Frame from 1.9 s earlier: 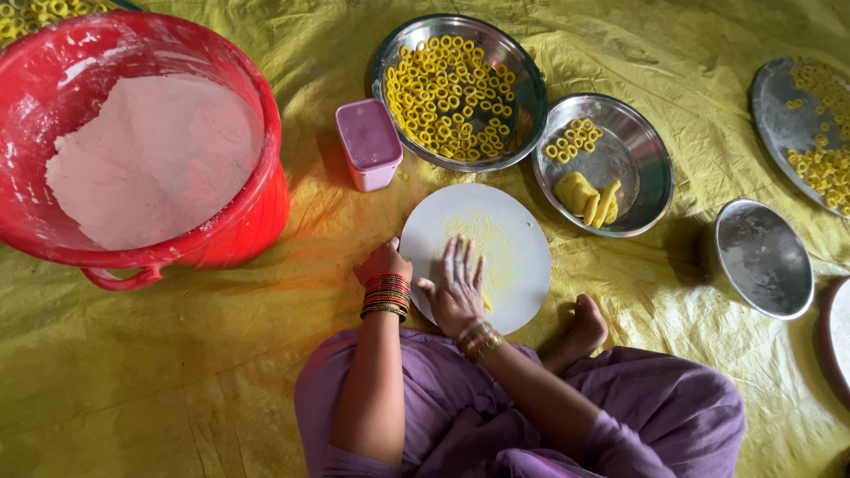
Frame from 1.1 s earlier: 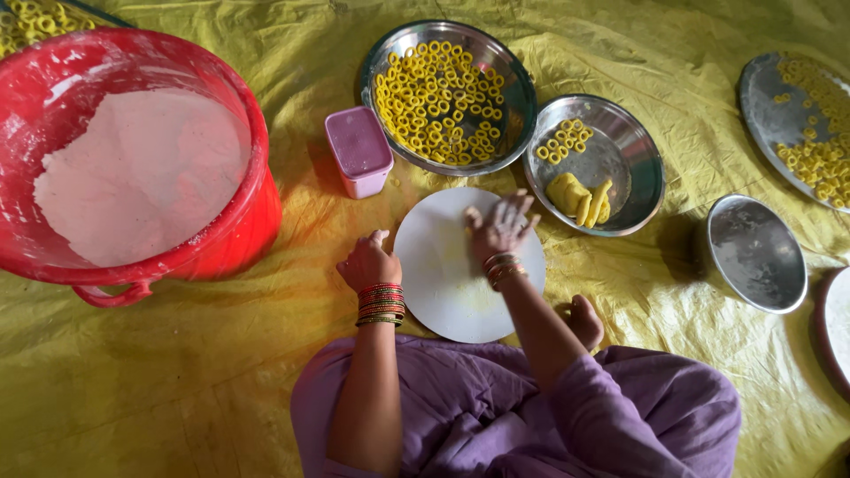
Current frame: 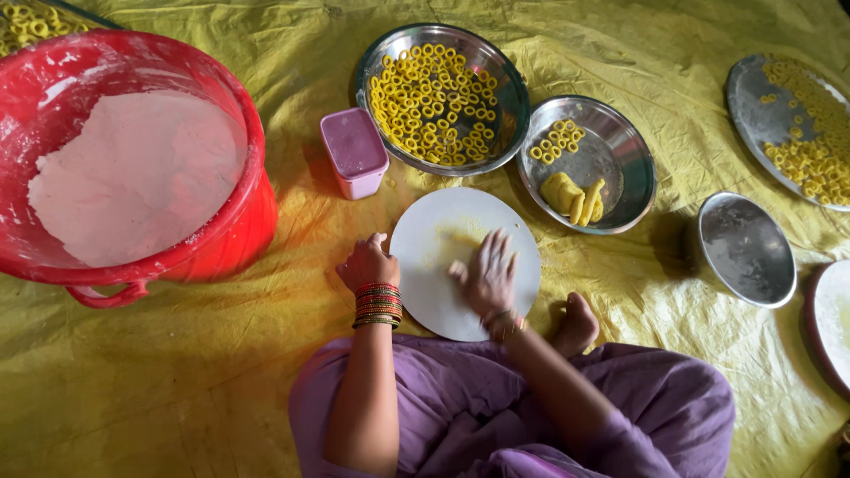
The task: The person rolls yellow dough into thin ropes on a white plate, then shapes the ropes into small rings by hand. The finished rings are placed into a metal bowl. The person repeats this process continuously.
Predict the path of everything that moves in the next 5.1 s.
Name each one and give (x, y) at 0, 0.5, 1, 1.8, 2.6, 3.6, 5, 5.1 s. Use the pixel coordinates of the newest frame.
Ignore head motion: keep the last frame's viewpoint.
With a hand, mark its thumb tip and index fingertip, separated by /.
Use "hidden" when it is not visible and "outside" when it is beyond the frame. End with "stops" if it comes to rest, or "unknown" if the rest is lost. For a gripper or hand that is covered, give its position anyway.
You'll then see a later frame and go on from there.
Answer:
yellow dough rope: (471, 243) (468, 269) (477, 261) (454, 286) hidden (454, 265) (488, 246) (490, 250)
right hand: (451, 263)/(494, 235) (431, 311)/(468, 275) (442, 298)/(484, 265) (407, 318)/(432, 273) (412, 268)/(441, 229) (424, 297)/(466, 261) (466, 292)/(502, 262) (480, 272)/(514, 242)

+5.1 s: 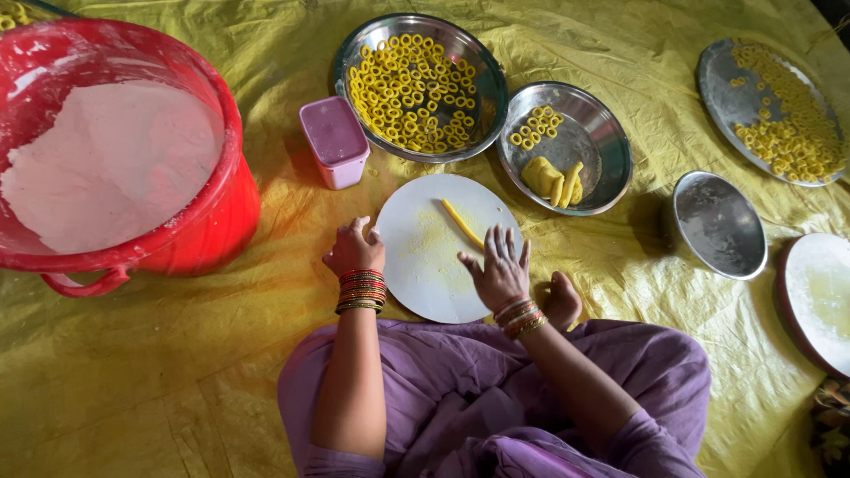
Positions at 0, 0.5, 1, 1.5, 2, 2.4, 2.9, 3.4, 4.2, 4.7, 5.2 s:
yellow dough rope: (471, 234) (461, 238) (445, 241) (437, 254) (451, 270) (434, 253) (450, 263) (454, 250) (452, 260) (450, 267) (447, 273)
short yellow dough piece: hidden hidden hidden hidden (437, 253) (418, 241) (435, 188) (445, 188) stops
left hand: (373, 231)/(364, 219) (374, 232)/(362, 221) (386, 228)/(381, 212) (423, 263)/(441, 235) (424, 251)/(435, 249) (413, 227)/(419, 217) (405, 229)/(400, 208) (394, 219)/(394, 207) (391, 221)/(388, 209) (391, 219)/(389, 207) (385, 217)/(382, 207)
right hand: (461, 255)/(494, 225) (448, 265)/(489, 235) (450, 275)/(458, 247) (444, 267)/(448, 254) (454, 261)/(449, 257) (433, 263)/(438, 239) (451, 193)/(439, 180) (425, 287)/(462, 250) (455, 208)/(497, 188) (406, 298)/(435, 253) (395, 287)/(427, 249)

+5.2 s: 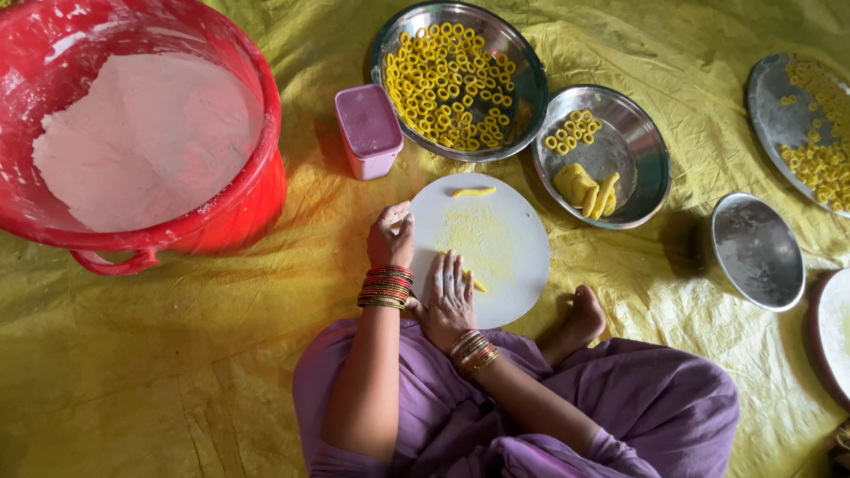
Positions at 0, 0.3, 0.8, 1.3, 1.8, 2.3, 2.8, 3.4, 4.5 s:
yellow dough rope: (466, 279) (472, 258) (480, 226) (465, 251) (463, 263) (473, 259) (483, 256) hidden (470, 245)
right hand: (411, 288)/(447, 251) (464, 210)/(512, 191) (454, 221)/(497, 194) (436, 281)/(475, 244) (434, 302)/(470, 260) (437, 216)/(485, 188) (432, 226)/(478, 197) (448, 210)/(498, 185) (452, 250)/(494, 218)

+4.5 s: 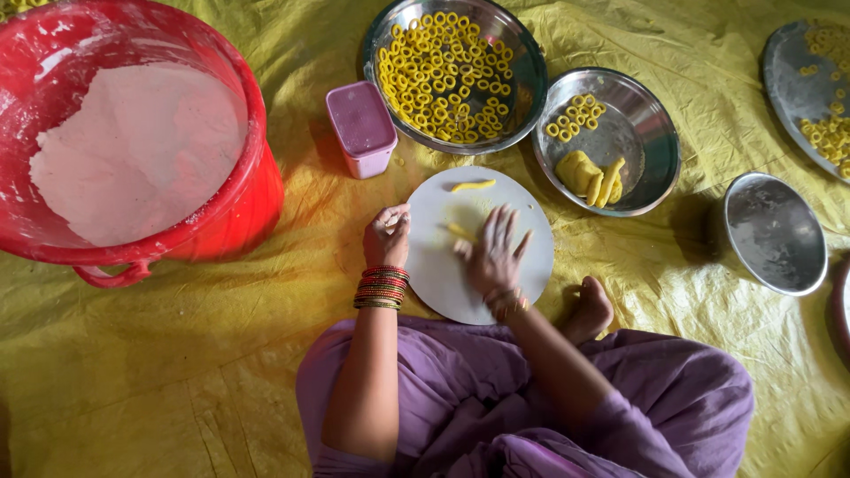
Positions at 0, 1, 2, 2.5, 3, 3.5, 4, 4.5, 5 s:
yellow dough rope: (473, 239) (482, 256) (472, 274) (467, 280) (466, 280) (481, 242) (487, 228) (466, 258) (468, 267)
right hand: (455, 245)/(497, 211) (470, 272)/(510, 240) (421, 294)/(452, 246) (401, 298)/(425, 250) (408, 296)/(423, 245) (435, 250)/(477, 212) (453, 219)/(499, 188) (448, 299)/(481, 255) (455, 316)/(482, 270)

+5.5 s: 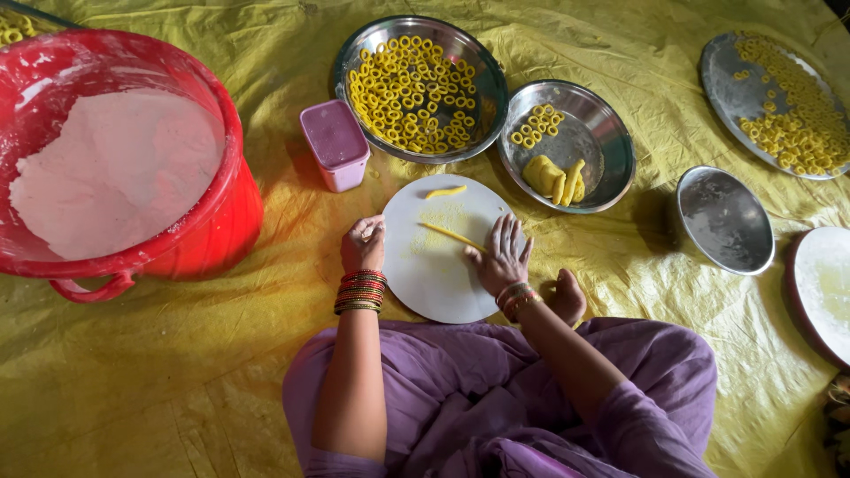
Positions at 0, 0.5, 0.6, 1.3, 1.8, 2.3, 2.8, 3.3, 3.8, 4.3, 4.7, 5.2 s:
yellow dough rope: (461, 239) (461, 241) (461, 230) (461, 232) (453, 254) (457, 243) (466, 226) (458, 250) (453, 252) (443, 267) (449, 256) (451, 254)
left hand: (381, 222)/(381, 218) (383, 225)/(384, 220) (383, 224)/(384, 219) (390, 232)/(389, 227) (394, 231)/(392, 227) (395, 226)/(391, 220) (395, 224)/(392, 218) (395, 224)/(390, 217) (373, 215)/(359, 204) stops
right hand: (465, 250)/(499, 218) (468, 257)/(506, 217) (483, 234)/(520, 197) (466, 262)/(501, 230) (450, 315)/(484, 270) (439, 277)/(478, 239) (453, 234)/(493, 207) (421, 258)/(454, 220) (413, 267)/(442, 228) (400, 305)/(420, 255) (397, 259)/(402, 213) (401, 263)/(404, 218)

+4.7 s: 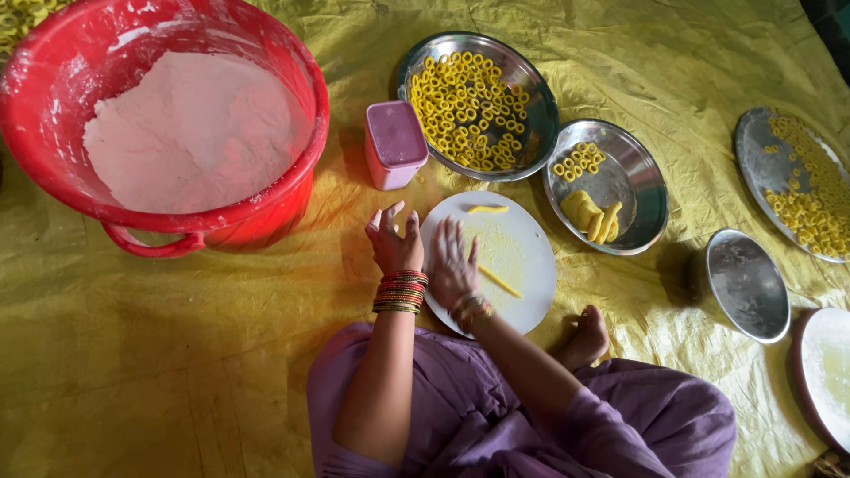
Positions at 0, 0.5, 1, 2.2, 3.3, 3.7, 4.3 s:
yellow dough rope: (479, 268) (480, 266) (468, 270) (481, 259) (480, 279) (495, 246) (503, 239)
right hand: (427, 262)/(441, 218) (429, 266)/(440, 223) (432, 271)/(466, 233) (460, 277)/(500, 246) (469, 320)/(508, 286) (504, 266)/(543, 243) (543, 226)/(558, 211)

